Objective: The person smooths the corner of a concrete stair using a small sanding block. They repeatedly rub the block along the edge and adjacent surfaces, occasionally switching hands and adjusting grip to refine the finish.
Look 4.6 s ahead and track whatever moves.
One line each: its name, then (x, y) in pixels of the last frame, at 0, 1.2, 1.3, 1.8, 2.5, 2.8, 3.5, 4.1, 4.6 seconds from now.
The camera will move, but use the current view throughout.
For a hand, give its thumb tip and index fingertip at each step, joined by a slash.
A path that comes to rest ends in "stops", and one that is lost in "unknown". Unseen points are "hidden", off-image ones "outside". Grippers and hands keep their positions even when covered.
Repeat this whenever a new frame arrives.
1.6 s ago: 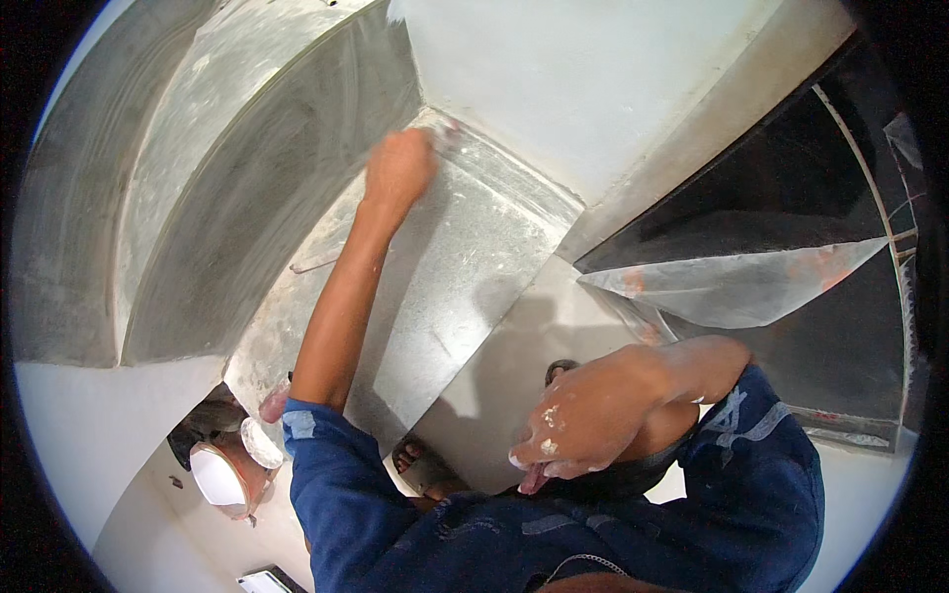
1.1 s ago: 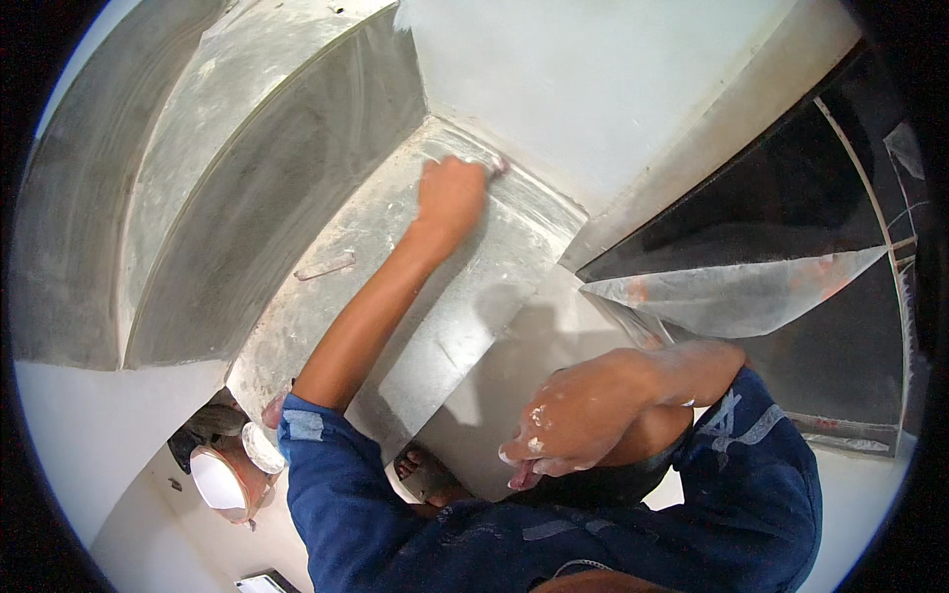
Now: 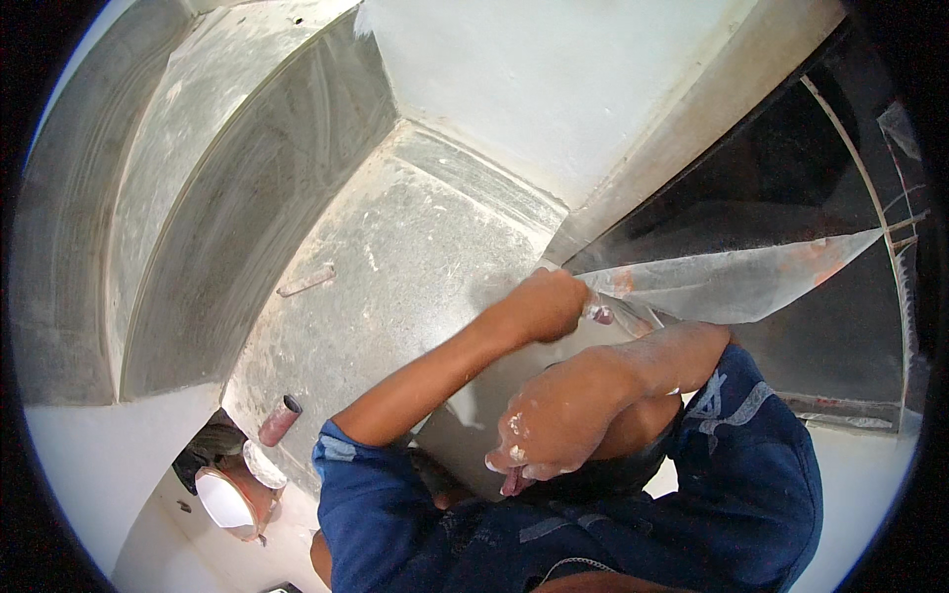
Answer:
white-stained maroon sanding block: (596, 311) (489, 172) (549, 212) (387, 140) (398, 127) (399, 128) (458, 146) (450, 153) (547, 218)
folded maroon sandpaper: (513, 480) (514, 487) (515, 485) (516, 487) (518, 485) (511, 486) (516, 486) (517, 488) (526, 495)
left hand: (565, 308)/(566, 311) (482, 199)/(485, 192) (531, 243)/(532, 237) (393, 164)/(392, 148) (391, 150)/(400, 126) (394, 150)/(406, 125) (451, 173)/(453, 161) (458, 177)/(453, 159) (527, 237)/(535, 226)
right hand: (539, 473)/(520, 457) (544, 478)/(533, 459) (544, 479)/(530, 460) (546, 480)/(523, 463) (542, 479)/(526, 462) (538, 477)/(519, 459) (541, 477)/(528, 459) (543, 480)/(528, 461) (549, 491)/(534, 474)

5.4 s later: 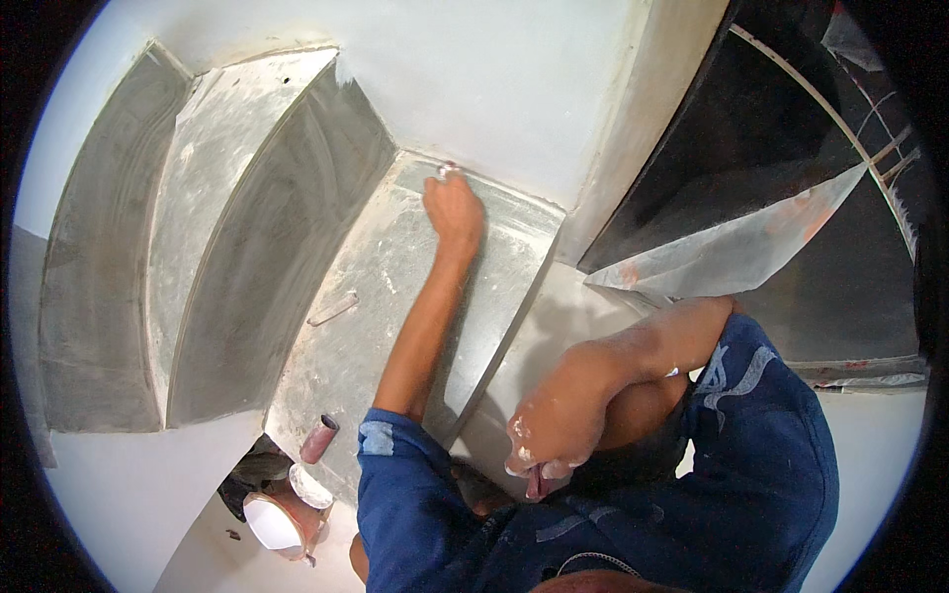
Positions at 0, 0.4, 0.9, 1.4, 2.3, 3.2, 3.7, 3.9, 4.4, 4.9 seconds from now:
white-stained maroon sanding block: (445, 172) (574, 234) (505, 214) (433, 175) (472, 306) (325, 486) (346, 423) (342, 434) stops
left hand: (459, 187)/(456, 179) (558, 245)/(575, 224) (507, 235)/(502, 228) (428, 203)/(434, 179) (465, 298)/(470, 287) (307, 487)/(300, 465) (335, 438)/(328, 422) (330, 444)/(320, 428) stops
right hand: (559, 474)/(545, 459) (540, 472)/(530, 457) (543, 475)/(531, 461) (563, 475)/(545, 460) (539, 462)/(527, 459) (442, 159)/(434, 145) (452, 156)/(435, 140) (470, 173)/(467, 164) (485, 173)/(464, 158) (445, 164)/(442, 156)

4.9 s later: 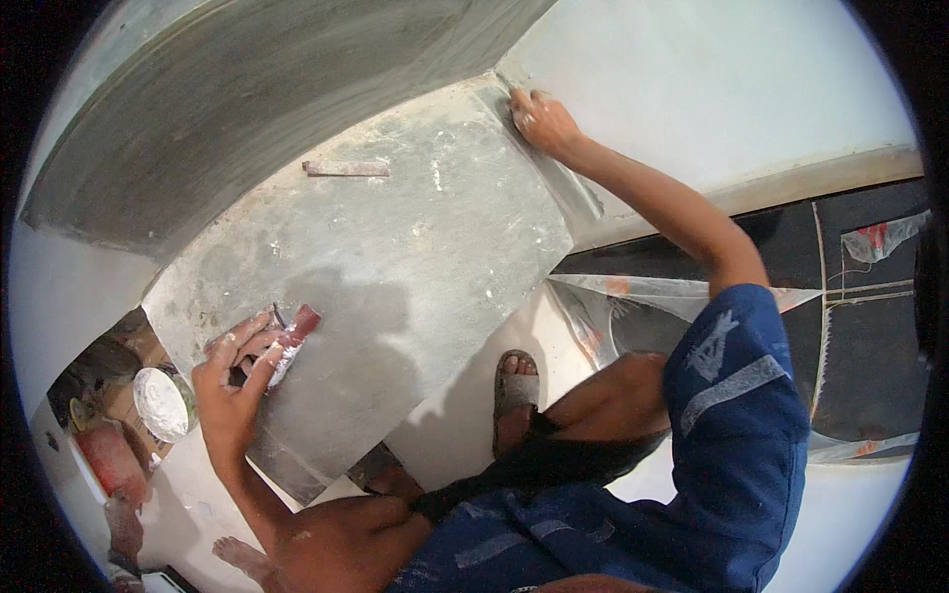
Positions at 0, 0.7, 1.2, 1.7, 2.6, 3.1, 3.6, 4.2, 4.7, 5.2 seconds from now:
white-stained maroon sanding block: (291, 342) (286, 329) (334, 331) stops
folded maroon sandpaper: hidden hidden (526, 193) (503, 169) (530, 102) (519, 106) (518, 96) (509, 78) (533, 119) (531, 120)
left hand: (272, 353)/(258, 323) (271, 336)/(258, 306) (355, 277)/(335, 226) (512, 151)/(502, 181) (536, 99)/(513, 89) (520, 100)/(511, 111) (520, 92)/(502, 86) (516, 74)/(501, 71) (533, 115)/(530, 123) (531, 116)/(522, 121)
right hand: (520, 115)/(518, 107) (515, 95)/(514, 75) (532, 182)/(533, 171) (525, 181)/(536, 156) (595, 209)/(590, 185) (563, 222)/(567, 198) (561, 226)/(564, 211) (565, 221)/(568, 202) stops

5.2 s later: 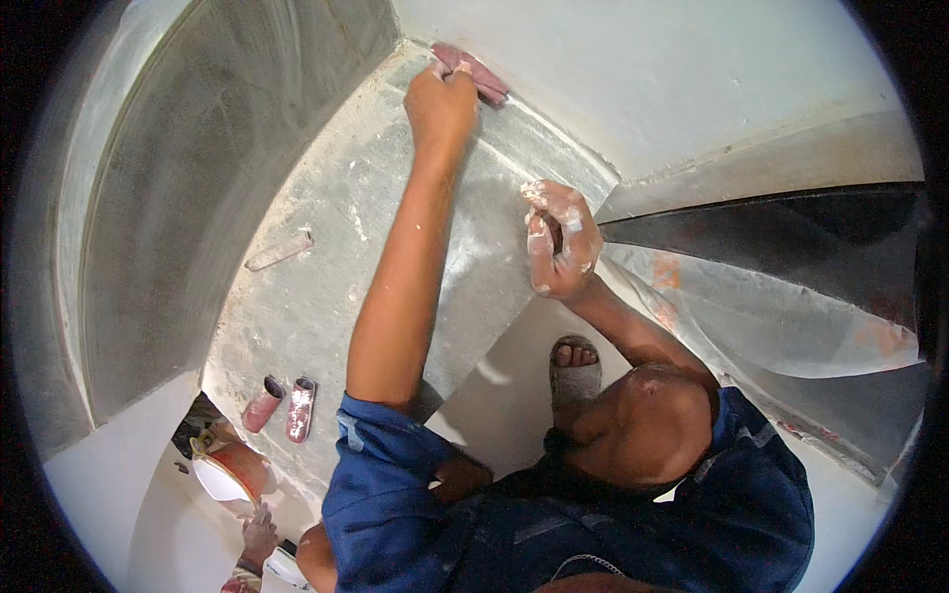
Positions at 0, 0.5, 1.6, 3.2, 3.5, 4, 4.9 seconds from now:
folded maroon sandpaper: (470, 73) (450, 61) (595, 160) (610, 164) (597, 155) (488, 81) (434, 51)
left hand: (461, 71)/(463, 78) (447, 57)/(451, 67) (580, 146)/(570, 156) (597, 151)/(587, 164) (585, 140)/(569, 149) (489, 83)/(488, 97) (423, 47)/(420, 58)
right hand: (538, 222)/(531, 197) (536, 219)/(538, 192) (716, 546)/(741, 489) (732, 461)/(738, 422) (723, 469)/(726, 436) (736, 480)/(736, 442) (739, 444)/(737, 408)

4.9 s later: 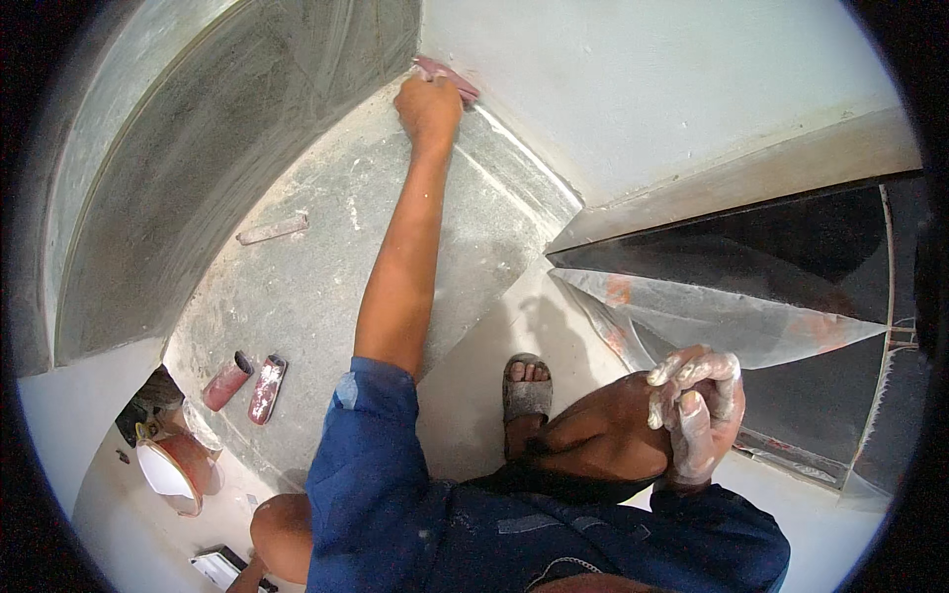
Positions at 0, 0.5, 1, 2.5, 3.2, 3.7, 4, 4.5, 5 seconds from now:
folded maroon sandpaper: (446, 79) (459, 93) (432, 68) (549, 165) (458, 124) (428, 75) (480, 109) (568, 186) (452, 120)
left hand: (439, 73)/(432, 83) (463, 91)/(454, 95) (435, 64)/(423, 65) (553, 170)/(538, 162) (459, 115)/(438, 114) (432, 67)/(421, 71) (479, 110)/(468, 105) (580, 202)/(569, 180) (451, 111)/(450, 127)
right hand: (691, 399)/(685, 374) (670, 406)/(664, 379) (663, 392)/(656, 367) (647, 449)/(642, 429) (682, 461)/(677, 438) (677, 453)/(678, 431) (673, 464)/(664, 437) (619, 475)/(613, 452) (647, 439)/(640, 417)

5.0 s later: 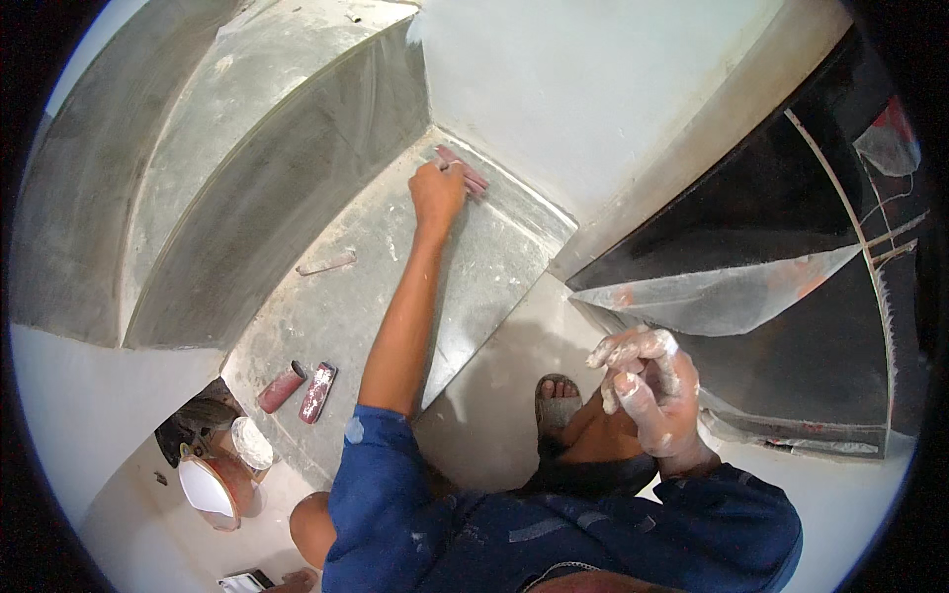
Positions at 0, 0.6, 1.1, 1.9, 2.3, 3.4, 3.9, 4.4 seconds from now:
folded maroon sandpaper: (461, 170) (435, 137) (447, 144) (436, 137) (470, 153) (461, 149) (485, 164) (466, 154)
left hand: (459, 163)/(461, 176) (439, 134)/(434, 137) (448, 146)/(440, 145) (445, 138)/(437, 141) (463, 150)/(456, 145) (457, 147)/(450, 145) (481, 165)/(470, 157) (461, 151)/(453, 150)
right hand: (621, 378)/(617, 365) (641, 367)/(635, 352) (643, 350)/(633, 339) (631, 355)/(622, 340) (624, 360)/(615, 345) (631, 351)/(623, 338) (610, 352)/(608, 339) (610, 356)/(605, 345)

